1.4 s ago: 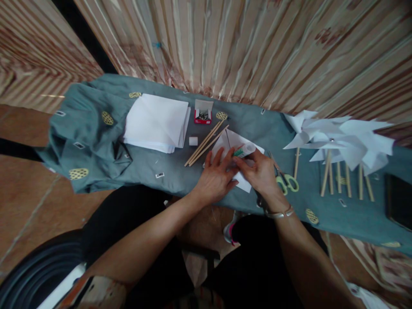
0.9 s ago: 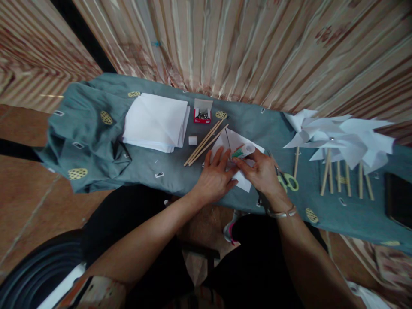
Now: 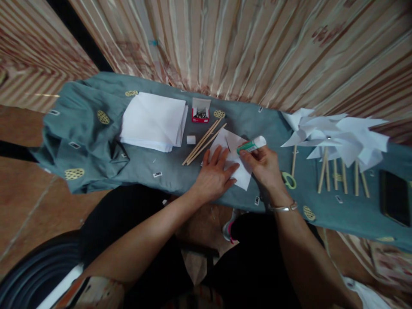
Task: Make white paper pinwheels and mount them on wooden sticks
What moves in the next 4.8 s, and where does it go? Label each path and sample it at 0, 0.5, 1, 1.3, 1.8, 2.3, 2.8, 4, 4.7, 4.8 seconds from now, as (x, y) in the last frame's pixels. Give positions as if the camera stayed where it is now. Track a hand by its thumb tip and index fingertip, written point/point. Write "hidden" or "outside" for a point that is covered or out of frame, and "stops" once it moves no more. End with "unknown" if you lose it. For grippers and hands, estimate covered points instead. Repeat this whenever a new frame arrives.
green and white glue stick: (251, 145) (246, 148) (246, 151) (245, 152) (242, 150) (241, 149) (249, 145) (261, 150) (259, 149) (257, 149)
white glue stick cap: (191, 140) (191, 140) (191, 140) (191, 140) (191, 140) (191, 140) (191, 140) (211, 138) (221, 148) (222, 150)
white pinwheel paper with diagonal cuts: (233, 159) (232, 160) (232, 160) (232, 160) (232, 160) (232, 159) (232, 159) (238, 165) stops
right hand: (240, 152)/(241, 150) (237, 155)/(239, 151) (238, 158)/(239, 152) (237, 159)/(238, 155) (234, 159)/(236, 155) (233, 156)/(235, 152) (237, 152)/(241, 149) (270, 148)/(260, 147) (270, 147)/(263, 146) (266, 150)/(261, 147)

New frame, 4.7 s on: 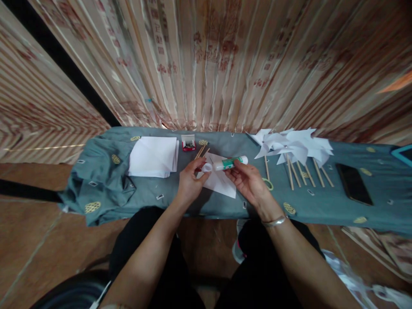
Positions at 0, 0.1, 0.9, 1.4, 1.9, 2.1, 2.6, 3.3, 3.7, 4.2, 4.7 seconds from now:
green and white glue stick: (230, 163) (229, 164) (224, 169) (213, 174) (198, 182) (194, 189) (188, 179) (182, 168) stops
white glue stick cap: (207, 167) (207, 169) (209, 173) (203, 180) (189, 188) (186, 186) (181, 182) (175, 177) stops
left hand: (209, 172)/(208, 160) (209, 174)/(209, 163) (212, 175)/(214, 168) (207, 182)/(208, 174) (190, 191)/(193, 181) (187, 197)/(189, 186) unknown
right hand: (234, 161)/(232, 161) (232, 163)/(231, 162) (225, 169)/(226, 168) (212, 170)/(214, 172) (202, 179)/(201, 176) (198, 183)/(197, 182) (231, 187)/(228, 180) (240, 188)/(233, 183) (238, 188)/(228, 183) (230, 193)/(225, 187) (226, 189)/(224, 189)

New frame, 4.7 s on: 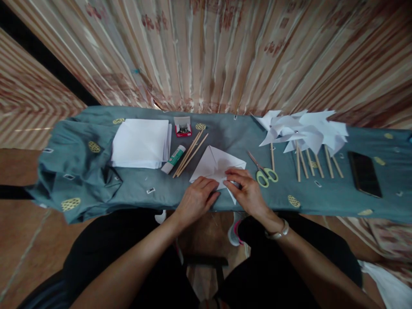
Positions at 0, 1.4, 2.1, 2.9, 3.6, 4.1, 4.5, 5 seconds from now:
white pinwheel paper with diagonal cuts: (217, 169) (216, 168) (216, 167) (217, 167) (218, 173) (219, 172) (219, 172) (237, 180)
left hand: (219, 193)/(221, 187) (218, 190)/(221, 186) (218, 189)/(221, 186) (218, 190)/(221, 187) (208, 185)/(213, 181) (226, 206)/(228, 193) (223, 204)/(226, 197) (222, 199)/(226, 194)
right hand: (225, 181)/(222, 182) (222, 180)/(222, 180) (223, 178)/(220, 179) (224, 181)/(215, 175) (237, 165)/(235, 156) (242, 169)/(239, 159) (237, 167)/(235, 161) (259, 186)/(256, 180)

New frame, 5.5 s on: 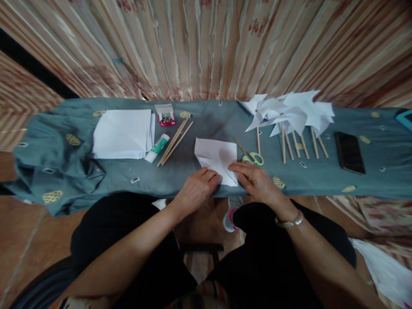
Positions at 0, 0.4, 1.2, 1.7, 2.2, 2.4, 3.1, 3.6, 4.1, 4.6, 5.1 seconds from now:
right hand: (237, 173)/(225, 170) (238, 176)/(226, 171) (220, 165)/(219, 166) (220, 165)/(218, 169) (220, 165)/(218, 167) (220, 165)/(219, 165) (220, 166)/(217, 166) (219, 166)/(214, 164) (220, 169)/(210, 165) (220, 170)/(210, 165) (225, 145)/(220, 138)

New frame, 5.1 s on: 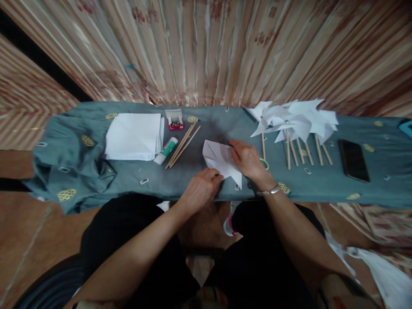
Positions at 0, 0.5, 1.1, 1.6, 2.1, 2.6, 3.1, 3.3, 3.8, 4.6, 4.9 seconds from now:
white pinwheel paper with diagonal cuts: (222, 161) (219, 167) (219, 168) (217, 168) (215, 167) stops
left hand: (218, 184)/(222, 181) (202, 171)/(211, 166) (221, 190)/(220, 189) (217, 191)/(217, 191) (217, 190)/(219, 187) (216, 189)/(218, 185) (215, 189)/(218, 185) (215, 189)/(218, 185) (215, 189)/(217, 186) stops
right hand: (232, 149)/(227, 143) (239, 171)/(239, 160) (242, 181)/(229, 175) (231, 183)/(228, 183) (222, 174)/(220, 176) (220, 171)/(218, 174) (219, 171)/(218, 174) (219, 172)/(218, 173) (219, 172)/(218, 173) (219, 175)/(212, 175) (221, 179)/(210, 174)

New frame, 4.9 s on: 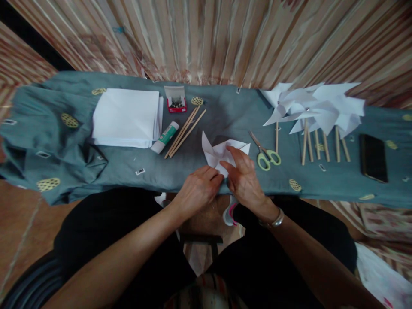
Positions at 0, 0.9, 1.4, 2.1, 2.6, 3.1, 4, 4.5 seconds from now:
white pinwheel paper with diagonal cuts: (220, 156) (224, 159) (221, 160) (218, 168) (215, 163) (212, 160) stops
left hand: (220, 184)/(221, 182) (218, 183)/(221, 180) (202, 170)/(212, 162) (200, 163)/(210, 156) (218, 191)/(218, 189) (213, 187)/(215, 187) (210, 186)/(214, 182) (210, 185)/(212, 183)
right hand: (226, 172)/(215, 166) (243, 155)/(232, 146) (247, 165)/(238, 154) (243, 173)/(241, 160) (243, 179)/(231, 176) (224, 179)/(220, 178) (216, 168)/(214, 171) (216, 168)/(213, 169)

